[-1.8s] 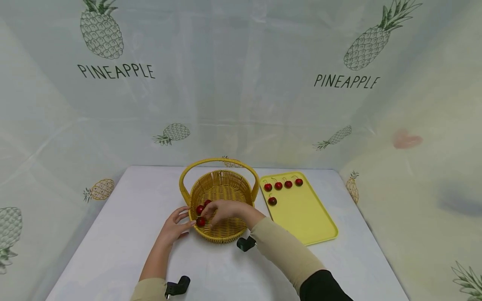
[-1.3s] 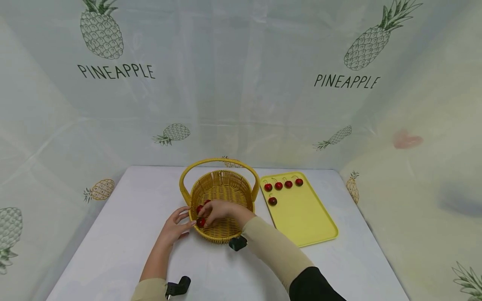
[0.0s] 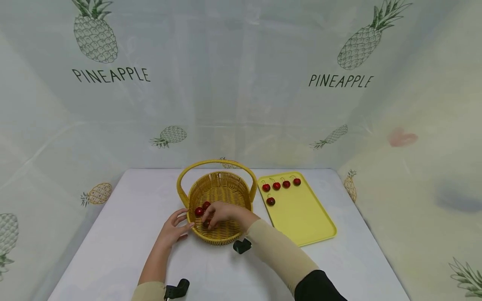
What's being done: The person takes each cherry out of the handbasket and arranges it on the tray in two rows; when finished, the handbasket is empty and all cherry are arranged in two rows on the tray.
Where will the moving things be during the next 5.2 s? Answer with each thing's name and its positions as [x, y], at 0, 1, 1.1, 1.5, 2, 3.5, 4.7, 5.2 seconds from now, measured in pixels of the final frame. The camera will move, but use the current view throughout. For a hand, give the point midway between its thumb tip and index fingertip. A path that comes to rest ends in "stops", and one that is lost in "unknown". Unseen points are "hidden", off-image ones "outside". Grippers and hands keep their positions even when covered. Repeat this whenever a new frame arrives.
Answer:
red cherry: [206, 223] [227, 215] [229, 215] [241, 211] [252, 208] [280, 205] [283, 201] [282, 199]
right hand: [205, 229] [225, 221] [228, 221] [238, 217] [249, 214] [281, 208] [284, 204] [283, 202]

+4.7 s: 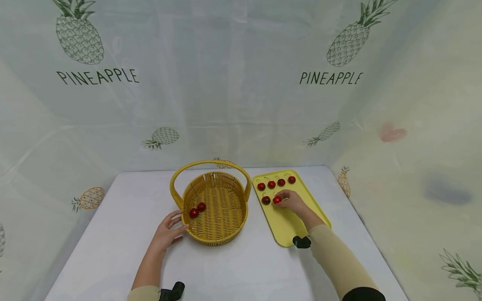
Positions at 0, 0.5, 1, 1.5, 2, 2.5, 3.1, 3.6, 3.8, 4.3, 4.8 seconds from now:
right hand: [279, 203] [278, 200] [277, 200] [277, 200] [277, 199] [280, 199] [267, 206] [250, 213] [242, 215] [226, 216] [211, 212]

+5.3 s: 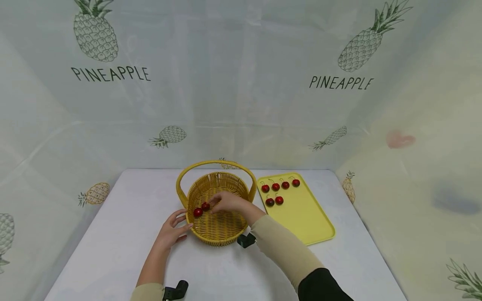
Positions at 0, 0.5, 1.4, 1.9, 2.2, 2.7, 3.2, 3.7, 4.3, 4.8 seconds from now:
red cherry: [206, 207] [205, 206] [206, 206] [213, 207] [219, 209] [225, 212] [237, 212] [252, 211] [269, 210] [281, 208]
right hand: [208, 211] [203, 211] [202, 212] [211, 212] [217, 214] [224, 217] [236, 217] [252, 217] [271, 215] [283, 213]

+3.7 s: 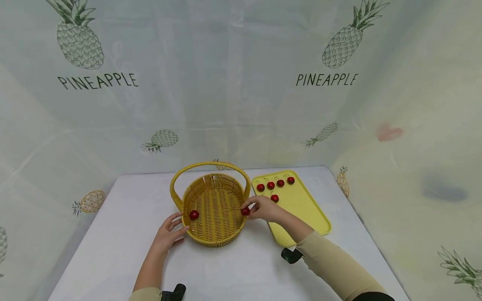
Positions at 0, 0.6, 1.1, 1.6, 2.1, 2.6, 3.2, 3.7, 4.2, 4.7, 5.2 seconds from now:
red cherry: [246, 211] [263, 208] [275, 205] [284, 202] [286, 198] stops
right hand: [246, 216] [265, 213] [277, 210] [285, 206] [288, 201] [288, 199] stops

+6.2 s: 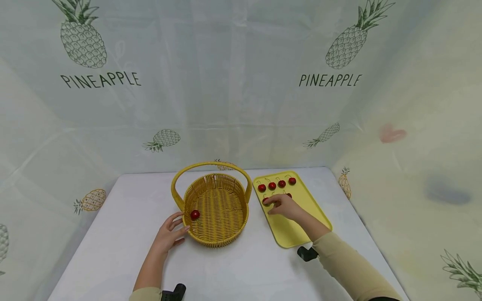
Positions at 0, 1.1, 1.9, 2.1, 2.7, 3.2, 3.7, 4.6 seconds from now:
right hand: [268, 211] [233, 222] [204, 219] [201, 217] [196, 218] [192, 218] [191, 220] [198, 218]

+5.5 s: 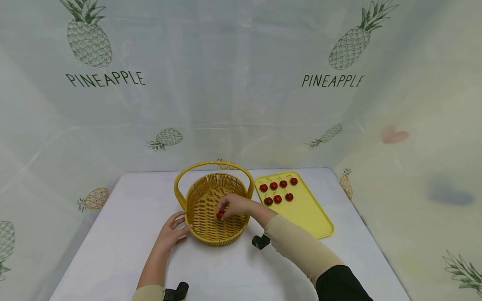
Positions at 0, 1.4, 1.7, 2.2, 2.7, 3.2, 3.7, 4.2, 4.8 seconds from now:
red cherry: [221, 215] [260, 212] [268, 209] [281, 204] [292, 196] [301, 194] stops
right hand: [219, 220] [258, 217] [266, 214] [280, 208] [292, 199] [301, 195] stops

